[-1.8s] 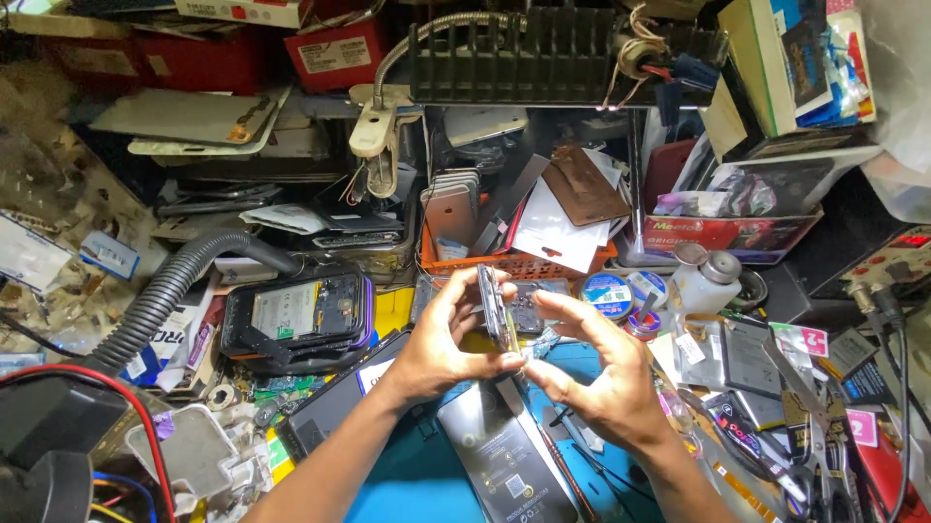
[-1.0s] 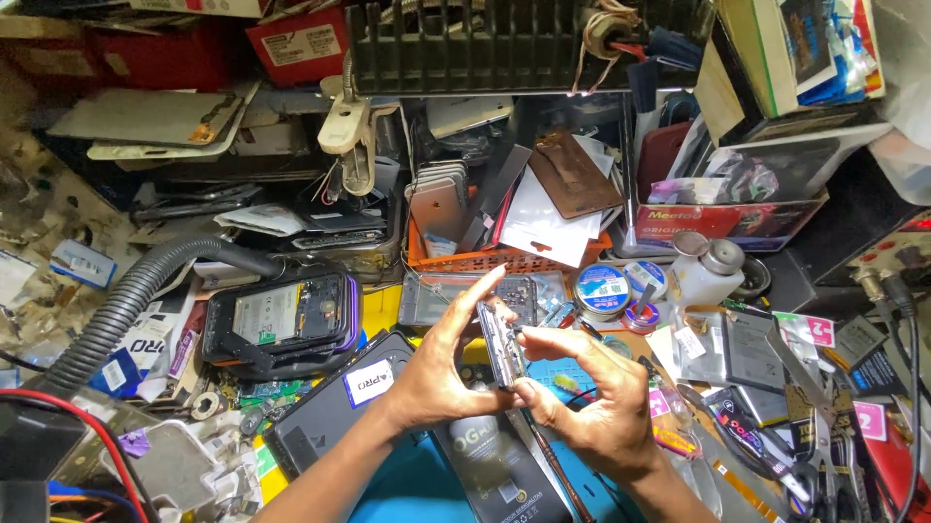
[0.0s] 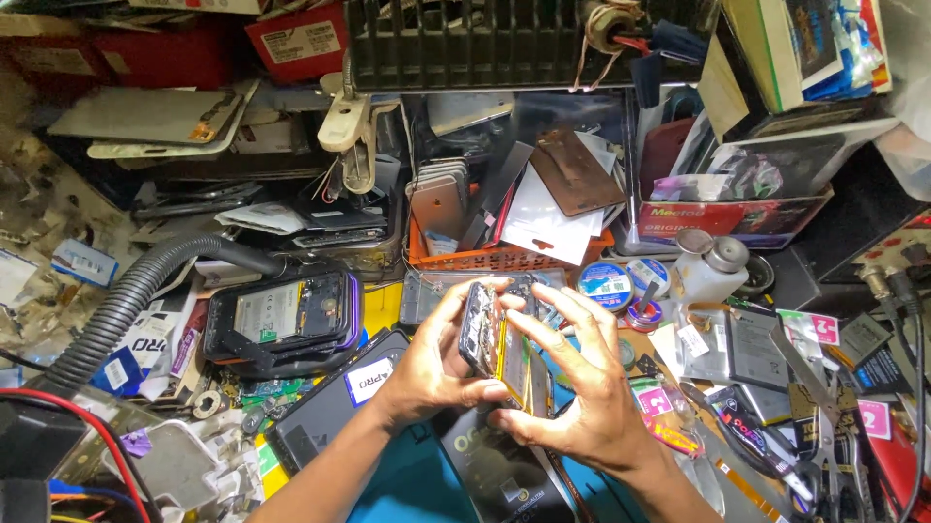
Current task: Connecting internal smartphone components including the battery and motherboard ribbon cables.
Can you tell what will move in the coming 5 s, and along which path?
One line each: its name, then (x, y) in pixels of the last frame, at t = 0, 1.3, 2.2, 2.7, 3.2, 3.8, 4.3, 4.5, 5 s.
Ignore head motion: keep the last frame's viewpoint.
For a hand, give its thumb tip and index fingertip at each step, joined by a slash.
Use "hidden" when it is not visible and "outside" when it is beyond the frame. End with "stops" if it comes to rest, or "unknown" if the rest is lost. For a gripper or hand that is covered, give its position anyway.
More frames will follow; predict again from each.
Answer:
opened smartphone chassis: (503, 349) (510, 348) (518, 356) (533, 385) (537, 393) (538, 400) (536, 399) (535, 391) (509, 368)
thin metal pry tool: hidden hidden (618, 409) (733, 516) (574, 475) (565, 467) (568, 467) (572, 475) (559, 456)
yellow-edged phone battery: (521, 366) hidden hidden hidden hidden hidden hidden hidden (524, 387)
left hand: (497, 389)/(503, 283) (526, 404)/(505, 296) (530, 414)/(513, 311) (546, 435)/(529, 333) (546, 441)/(526, 342) (550, 443)/(529, 347) (546, 440)/(527, 346) (545, 438)/(524, 337) (502, 392)/(522, 308)
right hand: (494, 416)/(512, 314) (542, 379)/(539, 342) (623, 438)/(635, 423) (701, 504)/(695, 474) outside/(605, 499) outside/(583, 492) (571, 521)/(582, 496) outside/(590, 506) (540, 437)/(554, 362)

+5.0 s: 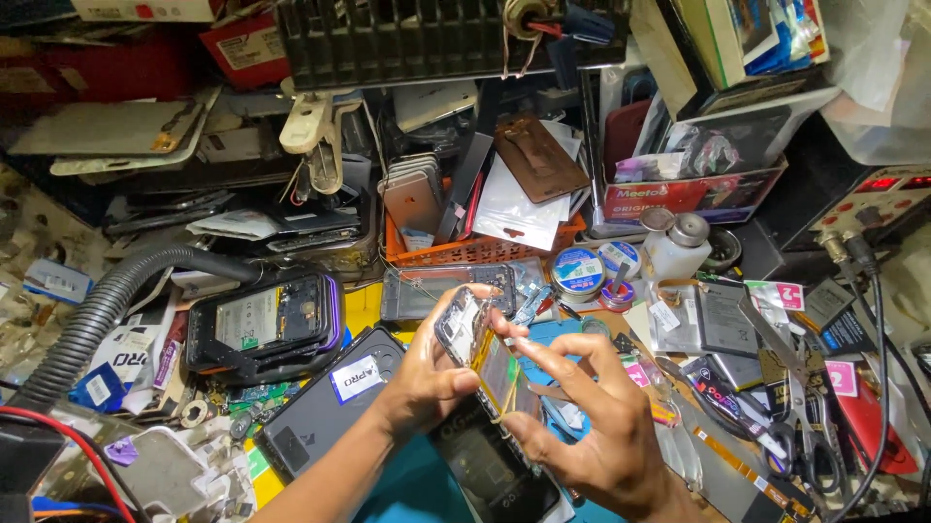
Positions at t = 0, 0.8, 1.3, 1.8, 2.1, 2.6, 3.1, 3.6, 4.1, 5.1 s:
opened smartphone chassis: (480, 353) (489, 363) (493, 379) (489, 388) (487, 396) (496, 405) (488, 397) (493, 383) (495, 362) (499, 359)
thin metal pry tool: (535, 435) (515, 409) (524, 413) (528, 408) (601, 382) (570, 353) (548, 383) (522, 420) (541, 418) (577, 416)
yellow-edged phone battery: (496, 370) (498, 374) (495, 385) (493, 397) (495, 406) (500, 419) (496, 412) (497, 394) (505, 376) (505, 371)
left hand: (472, 375)/(492, 295) (471, 372)/(509, 291) (462, 367)/(513, 292) (459, 368)/(515, 289) (459, 371)/(515, 301) (469, 384)/(530, 315) (466, 384)/(523, 304) (468, 372)/(514, 297) (494, 389)/(508, 290) (512, 412)/(509, 308)
right hand: (515, 417)/(525, 345) (480, 430)/(501, 332) (483, 426)/(505, 333) (494, 425)/(505, 336) (532, 373)/(536, 330) (517, 354)/(513, 346) (516, 347)/(512, 334) (504, 373)/(503, 333) (515, 366)/(513, 315) (513, 416)/(525, 368)

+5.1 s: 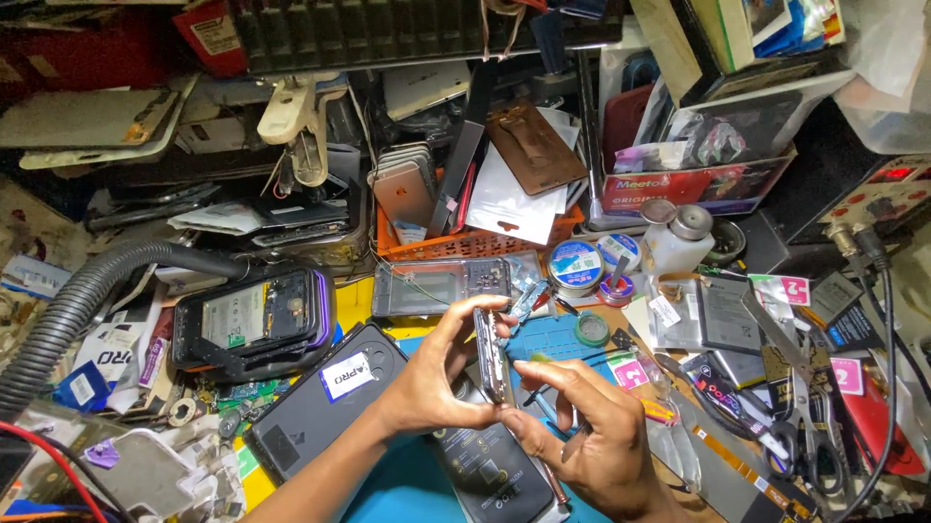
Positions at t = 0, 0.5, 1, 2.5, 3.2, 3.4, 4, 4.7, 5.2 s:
opened smartphone chassis: (492, 357) (486, 355) (483, 355) (472, 341) (478, 345) (470, 341) (489, 338) (492, 365) (486, 356)
thin metal pry tool: (573, 417) hidden hidden (584, 345) (580, 374) (578, 363) (580, 334) (568, 360) (571, 329)
tan rubber band: hidden hidden hidden hidden hidden hidden (487, 365) (489, 388) (484, 378)
left hand: (506, 412)/(503, 304) (498, 412)/(497, 309) (488, 401)/(498, 312) (495, 332)/(503, 319) (505, 342)/(512, 322) (497, 332)/(504, 316) (410, 307)/(482, 289) (453, 312)/(534, 343) (436, 296)/(526, 330)
right hand: (506, 417)/(518, 366) (507, 403)/(513, 364) (504, 397)/(505, 363) (519, 339)/(518, 324) (516, 343)/(517, 310) (519, 343)/(528, 298) (525, 337)/(503, 333) (521, 337)/(526, 329) (532, 339)/(538, 323)

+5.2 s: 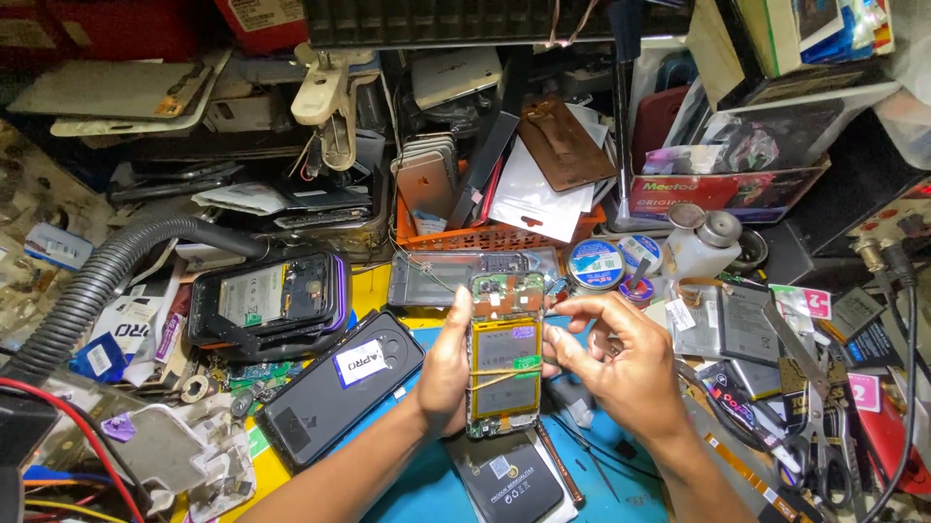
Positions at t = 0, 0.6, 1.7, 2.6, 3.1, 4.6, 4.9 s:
opened smartphone chassis: (506, 353) (489, 341) (460, 313) (519, 379) (506, 363) (519, 377) (511, 365)
thin metal pry tool: (594, 331) hidden (571, 332) (614, 340) (624, 342) hidden (576, 357)
yellow-edged phone battery: (505, 368) (490, 351) (467, 324) (516, 396) (509, 399) hidden (560, 316)
tan rubber band: (503, 375) (489, 357) hidden hidden hidden hidden hidden
left hand: (459, 290)/(548, 329) (436, 280)/(532, 310) (390, 263)/(488, 251) (491, 310)/(575, 362) (462, 290)/(539, 335) (484, 306)/(571, 334) (470, 298)/(570, 340)
right hand: (554, 339)/(560, 323) (520, 353)/(516, 347) (584, 331)/(576, 321) (522, 360)/(517, 347) (503, 361)/(516, 344) (533, 346)/(530, 323) (534, 356)/(536, 351)

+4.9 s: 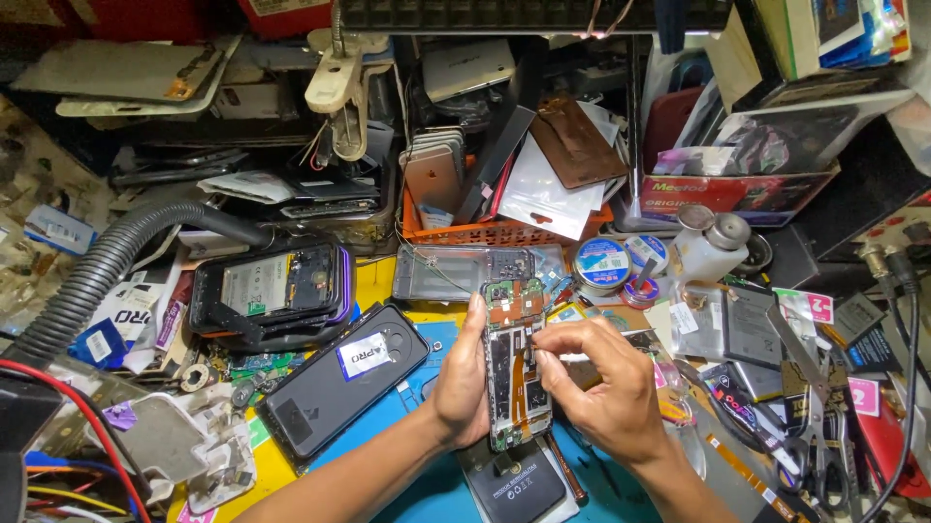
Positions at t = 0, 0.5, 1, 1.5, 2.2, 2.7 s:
thin metal pry tool: (582, 356) (625, 341) (625, 339) (620, 337) (617, 334) (610, 335)
left hand: (477, 295)/(576, 339) (485, 305)/(545, 305) (499, 318)/(530, 297) (496, 317)/(529, 293) (495, 316)/(528, 294) (498, 322)/(536, 296)
right hand: (540, 355)/(542, 349) (527, 351)/(549, 333) (531, 347)/(539, 323) (529, 346)/(528, 323) stops

